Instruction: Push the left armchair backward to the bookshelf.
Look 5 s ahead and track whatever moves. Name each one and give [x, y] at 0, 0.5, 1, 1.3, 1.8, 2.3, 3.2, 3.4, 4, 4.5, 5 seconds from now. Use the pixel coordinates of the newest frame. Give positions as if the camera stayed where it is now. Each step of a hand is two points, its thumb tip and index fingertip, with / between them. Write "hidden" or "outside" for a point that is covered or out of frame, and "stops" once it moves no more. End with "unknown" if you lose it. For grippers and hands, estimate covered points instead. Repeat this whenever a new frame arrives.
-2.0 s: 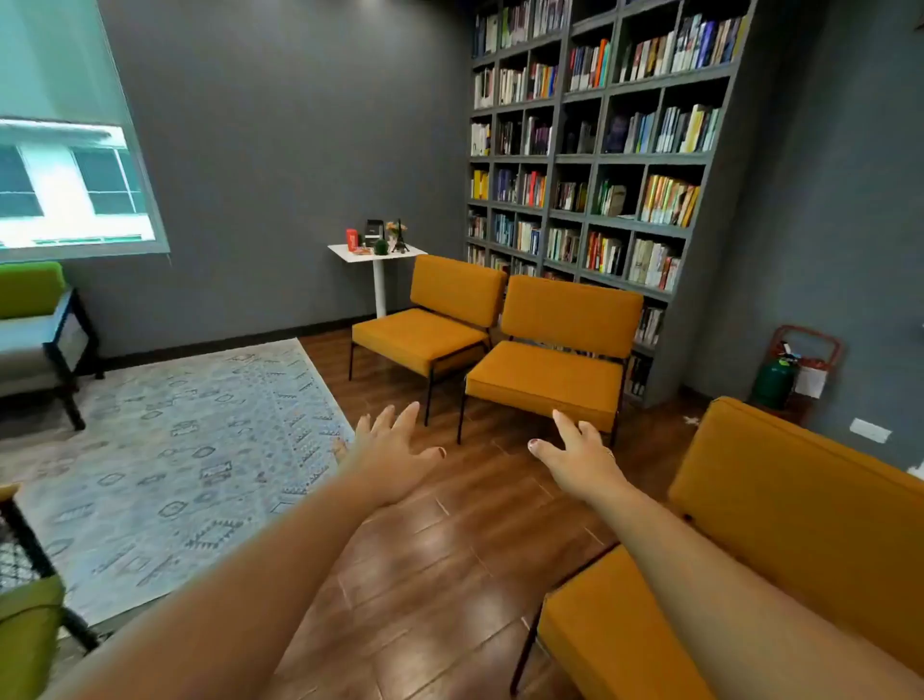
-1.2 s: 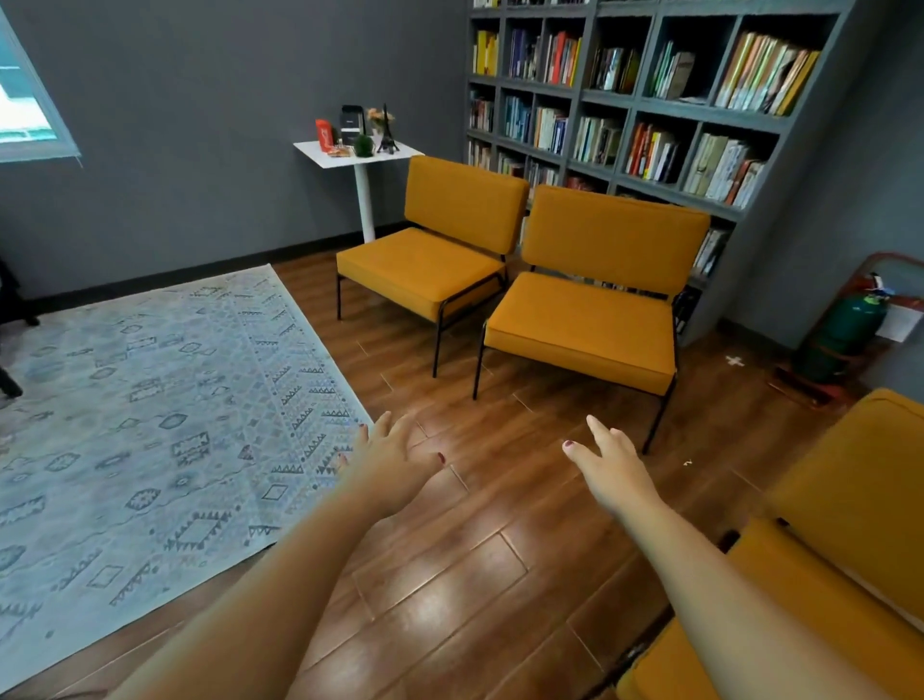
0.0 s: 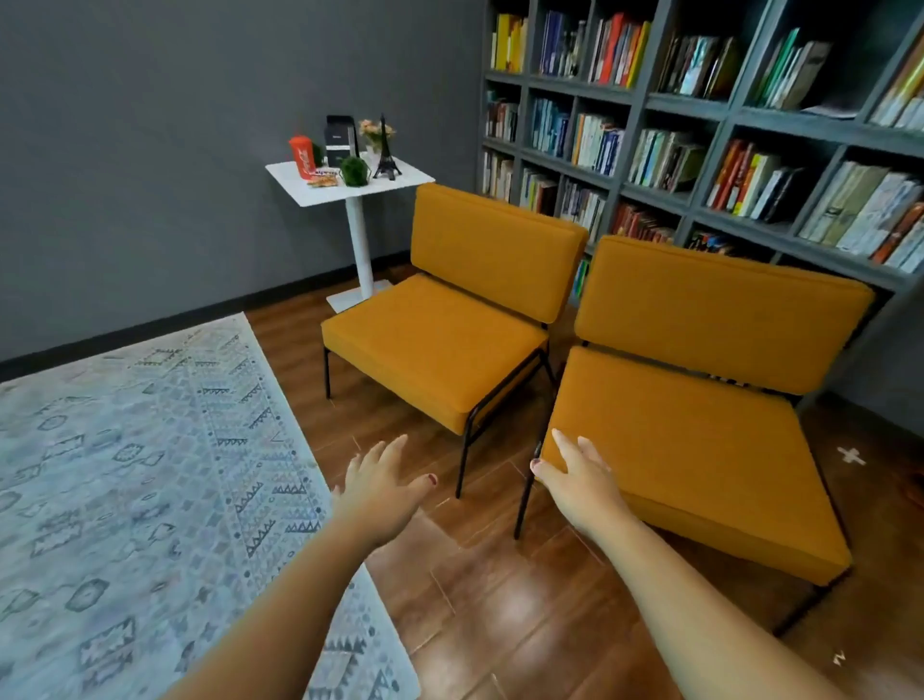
left hand: [430, 469]/[401, 428] [398, 360]/[381, 339] [432, 275]/[415, 264] [433, 256]/[418, 249] [431, 211]/[422, 205] [471, 199]/[461, 197] [518, 209]/[489, 207] stops
right hand: [534, 453]/[556, 423] [470, 341]/[492, 328] [491, 261]/[504, 256] [489, 246]/[502, 243] [478, 214]/[493, 214] [514, 210]/[528, 210] [540, 218]/[550, 221] [540, 219]/[550, 230] [550, 218]/[564, 233] stops

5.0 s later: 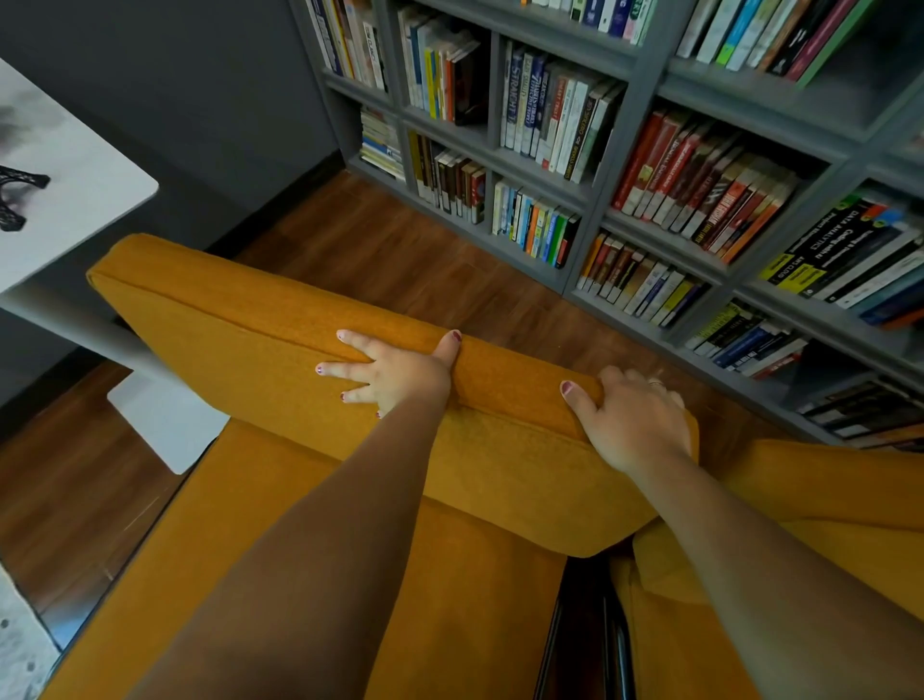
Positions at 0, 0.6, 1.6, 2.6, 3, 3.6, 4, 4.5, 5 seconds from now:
mustard yellow armchair: [375, 494] [376, 492] [354, 470] [349, 449] [353, 459] [349, 454] [343, 454] [326, 477] [325, 482]
left hand: [453, 327]/[337, 332] [351, 283]/[249, 328] [255, 238]/[156, 269] [252, 210]/[156, 230] [336, 244]/[254, 230] [418, 281]/[313, 306] [411, 291]/[314, 322] [394, 324]/[288, 343] [390, 323]/[283, 343]
right hand: [568, 379]/[602, 381] [523, 370]/[562, 360] [314, 309]/[372, 291] [307, 276]/[360, 259] [345, 297]/[390, 274] [544, 343]/[590, 350] [541, 355]/[592, 360] [520, 415]/[577, 416] [490, 411]/[534, 400]

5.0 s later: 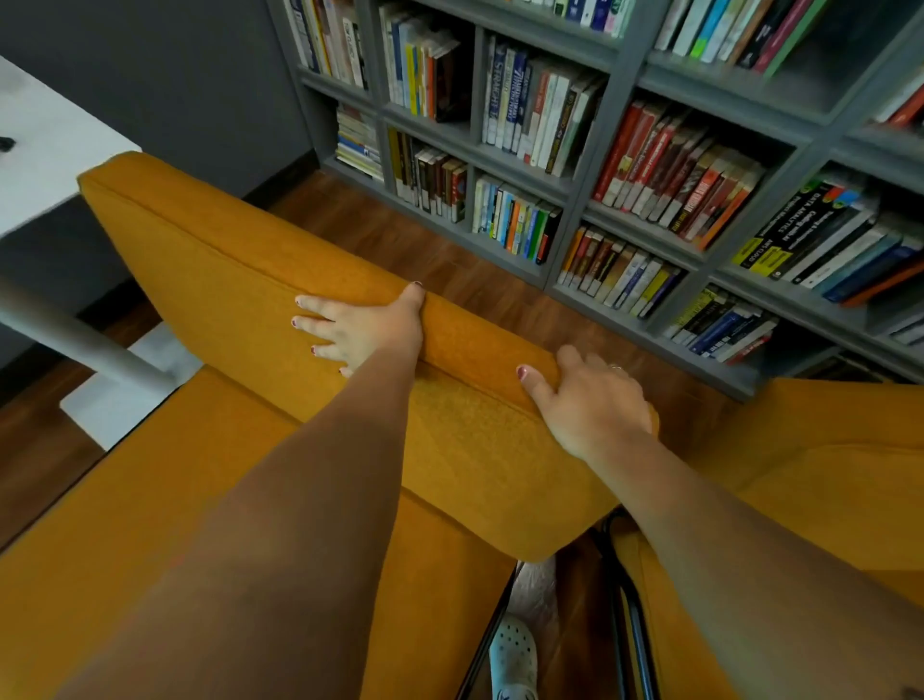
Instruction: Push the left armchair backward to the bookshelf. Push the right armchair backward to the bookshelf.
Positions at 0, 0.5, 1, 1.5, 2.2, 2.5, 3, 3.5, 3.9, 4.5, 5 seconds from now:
left hand: [410, 280]/[296, 302] [378, 276]/[281, 296] [380, 283]/[283, 297] [377, 283]/[282, 292] [373, 279]/[280, 286] [374, 278]/[280, 287] [393, 298]/[298, 304] [429, 527]/[342, 446] outside outside unknown
right hand: [523, 359]/[559, 354] [463, 322]/[486, 325] [534, 352]/[566, 369] [560, 353]/[590, 368] [553, 352]/[582, 367] [553, 350]/[576, 374] [548, 353]/[569, 364] [609, 577]/[646, 511] outside unknown

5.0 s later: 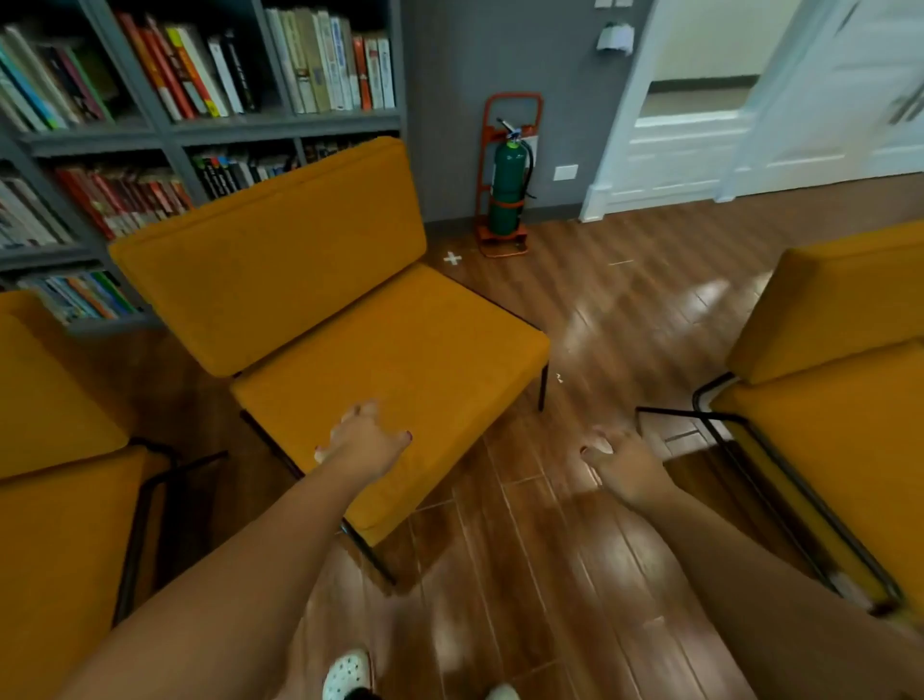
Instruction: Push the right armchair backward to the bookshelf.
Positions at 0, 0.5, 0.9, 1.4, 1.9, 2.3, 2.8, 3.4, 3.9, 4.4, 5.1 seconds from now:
mustard yellow armchair: [354, 332] [354, 332] [354, 332] [354, 332] [354, 332] [354, 332] [354, 332] [354, 332] [354, 332] [368, 340] [365, 347]
left hand: [412, 428]/[376, 394] [474, 372]/[442, 342] [497, 310]/[471, 290] [538, 288]/[505, 277] [578, 267]/[543, 265] [545, 243]/[515, 244] [513, 203]/[486, 210] [499, 192]/[479, 209] [438, 196]/[422, 218] [400, 181]/[387, 203] [381, 138]/[375, 172]
right hand: [582, 449]/[592, 428] [610, 401]/[618, 385] [613, 327]/[619, 320] [658, 283]/[659, 280] [690, 239]/[684, 238] [637, 207]/[632, 206] [580, 169]/[573, 169] [513, 137]/[496, 140] [431, 136]/[412, 140] [373, 141]/[353, 142] [357, 154]/[336, 162]

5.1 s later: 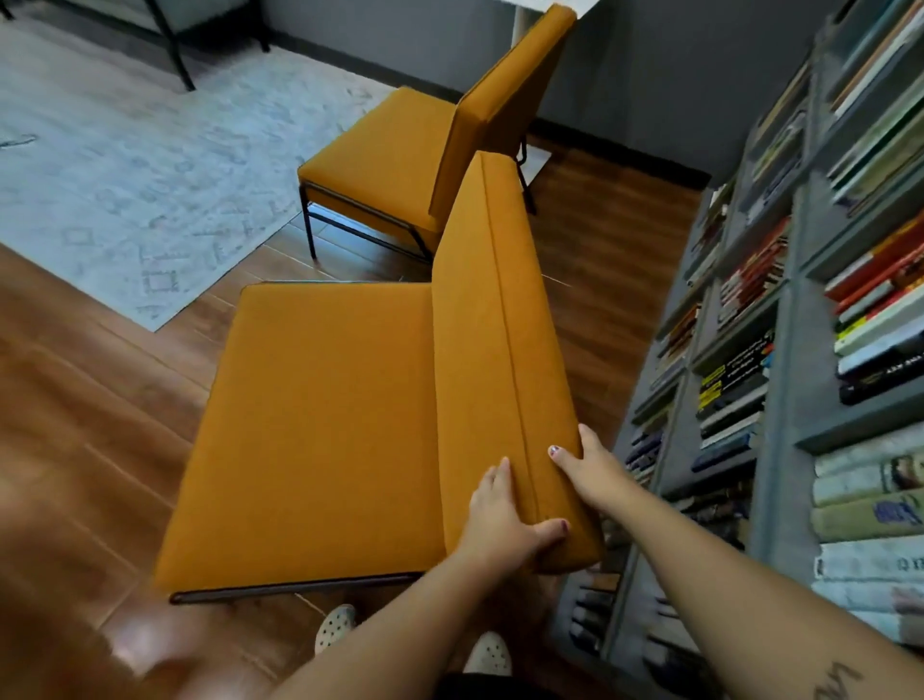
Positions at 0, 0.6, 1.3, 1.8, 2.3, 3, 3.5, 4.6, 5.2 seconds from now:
mustard yellow armchair: [411, 411] [414, 410] [411, 409] [409, 407] [402, 407] [337, 406] [301, 398] [272, 374] [251, 353]
left hand: [568, 516]/[498, 453] [597, 506]/[500, 439] [598, 553]/[604, 534] [609, 532]/[599, 522] [586, 542]/[577, 537] [410, 587]/[400, 578] [327, 589]/[334, 569] [208, 488]/[194, 486] [128, 466]/[115, 471]
right hand: [548, 440]/[580, 421] [519, 414]/[557, 415] [523, 421]/[569, 401] [512, 421]/[497, 377] [491, 429]/[481, 387] [350, 443]/[357, 405] [273, 448]/[290, 412] [215, 446]/[220, 427] [156, 423]/[174, 411]

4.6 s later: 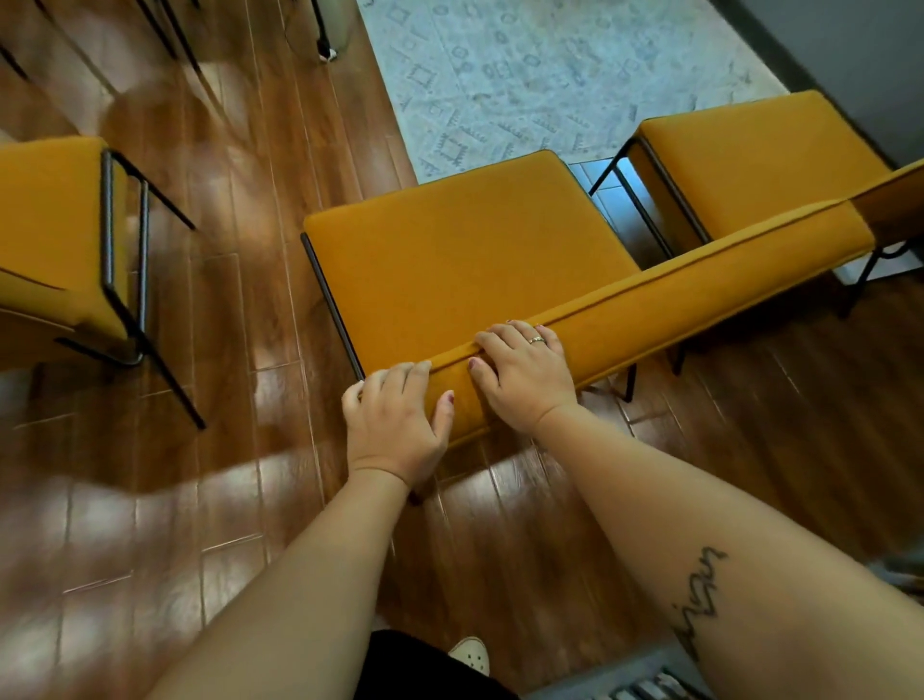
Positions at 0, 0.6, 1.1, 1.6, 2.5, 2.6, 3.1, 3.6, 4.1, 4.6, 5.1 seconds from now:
mustard yellow armchair: [498, 296] [479, 238] [465, 205] [458, 194] [444, 160] [442, 157] [438, 160] [443, 147] [454, 143] [421, 137] [425, 143]
left hand: [447, 390]/[428, 371] [401, 316]/[382, 307] [382, 273]/[368, 267] [373, 247]/[359, 247] [383, 202]/[370, 203] [386, 203]/[373, 202] [391, 211]/[382, 196] [398, 223]/[404, 191] [393, 227]/[428, 194] [385, 210]/[413, 202] [456, 220]/[471, 191]
right hand: [472, 356]/[475, 335] [440, 295]/[449, 289] [424, 261]/[434, 258] [417, 241]/[428, 239] [423, 198]/[437, 195] [424, 195]/[439, 194] [456, 185]/[483, 179] [481, 179]/[535, 174] [482, 183]/[536, 177] [412, 228]/[451, 247] [406, 239]/[406, 266]

